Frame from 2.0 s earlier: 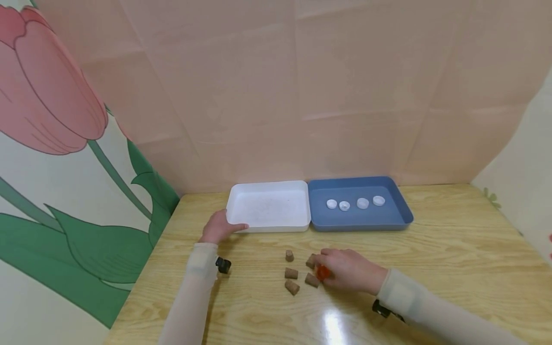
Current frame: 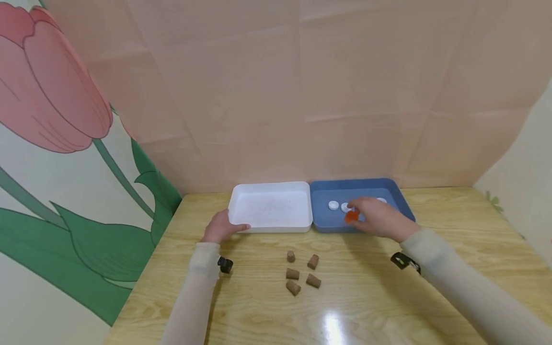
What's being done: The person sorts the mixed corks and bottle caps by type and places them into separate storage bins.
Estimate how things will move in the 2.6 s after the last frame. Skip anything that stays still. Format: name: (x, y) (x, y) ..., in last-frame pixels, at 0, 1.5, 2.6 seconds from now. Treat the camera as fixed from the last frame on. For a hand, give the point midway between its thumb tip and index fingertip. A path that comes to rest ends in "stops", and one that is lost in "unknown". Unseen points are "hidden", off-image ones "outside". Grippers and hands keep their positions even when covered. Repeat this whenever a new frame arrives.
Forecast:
orange bottle cap: (352, 217) (358, 203) (352, 205)
right hand: (360, 220) (366, 207) (363, 207)

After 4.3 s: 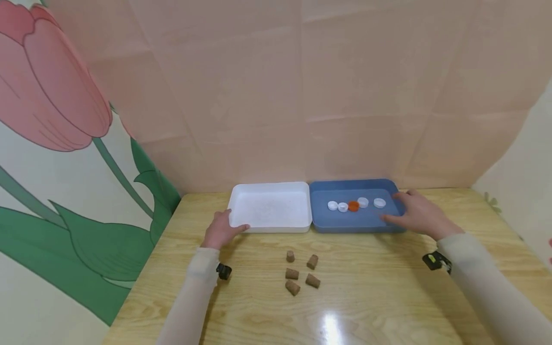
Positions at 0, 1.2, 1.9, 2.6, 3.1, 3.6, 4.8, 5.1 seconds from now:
brown cork: (290, 256) (290, 256) (290, 255) (288, 253) (276, 238) (264, 217) (250, 212) (249, 212)
left hand: (250, 219) (291, 247) (301, 256) (300, 256) (291, 241) (279, 221) (260, 212) (258, 212)
right hand: (396, 209) (407, 214) stops

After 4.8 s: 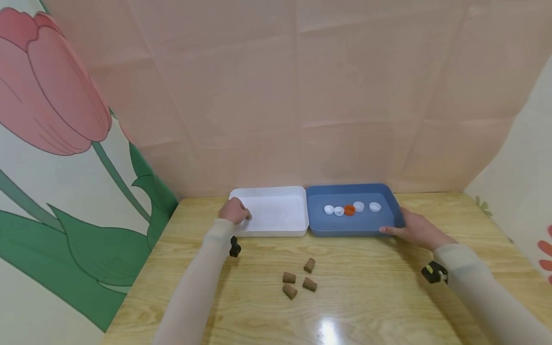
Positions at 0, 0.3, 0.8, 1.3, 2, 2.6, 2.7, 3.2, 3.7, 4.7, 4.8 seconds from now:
brown cork: (289, 278) (289, 278) (289, 278) (289, 278) (289, 278) (289, 278) (289, 278) (290, 278) (290, 277) (291, 258) (291, 254)
left hand: (258, 216) (255, 215) (254, 217) (252, 213) (272, 225) (295, 267) (297, 271) (303, 278) (302, 279) (302, 261) (302, 258)

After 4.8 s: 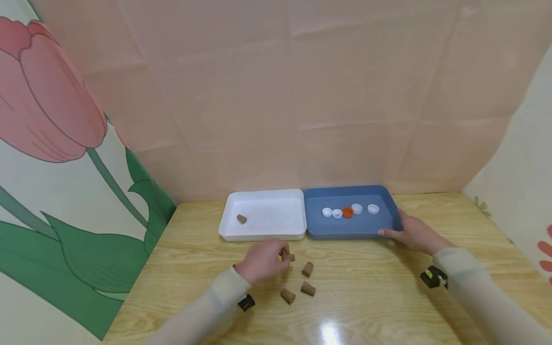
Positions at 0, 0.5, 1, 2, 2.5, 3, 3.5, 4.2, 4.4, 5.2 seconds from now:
brown cork: (289, 258) (276, 234) (258, 219) (240, 223) stops
left hand: (300, 262) (287, 237) (269, 222) (251, 220) (249, 221) (249, 222) (249, 223) (250, 225) (251, 224) (270, 231)

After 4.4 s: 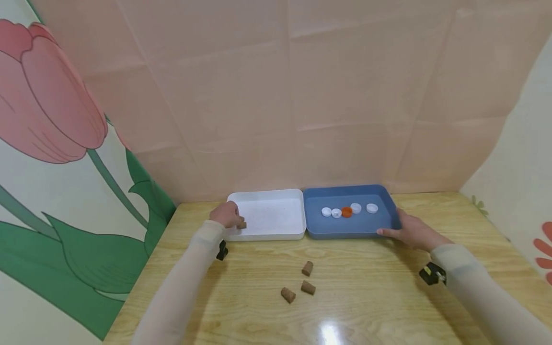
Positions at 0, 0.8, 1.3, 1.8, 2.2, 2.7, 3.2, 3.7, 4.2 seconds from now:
brown cork: (288, 294) (288, 294) (288, 294) (288, 294) (289, 294) (289, 293) (286, 274) (275, 238) (260, 219)
left hand: (251, 224) (270, 230) (293, 267) (301, 294) (300, 297) (300, 297) (297, 279) (287, 244) (272, 223)

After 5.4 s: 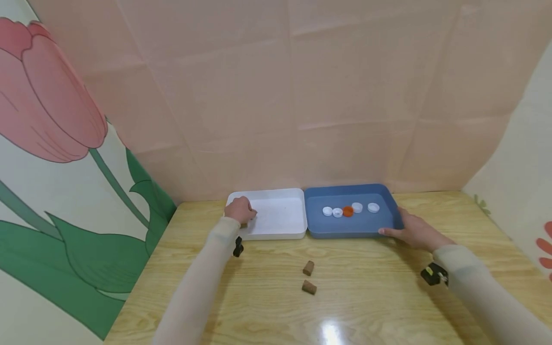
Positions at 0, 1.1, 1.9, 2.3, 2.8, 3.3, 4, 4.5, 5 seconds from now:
left hand: (263, 215) (260, 217) (266, 221) (277, 228) (305, 249) (320, 263) stops

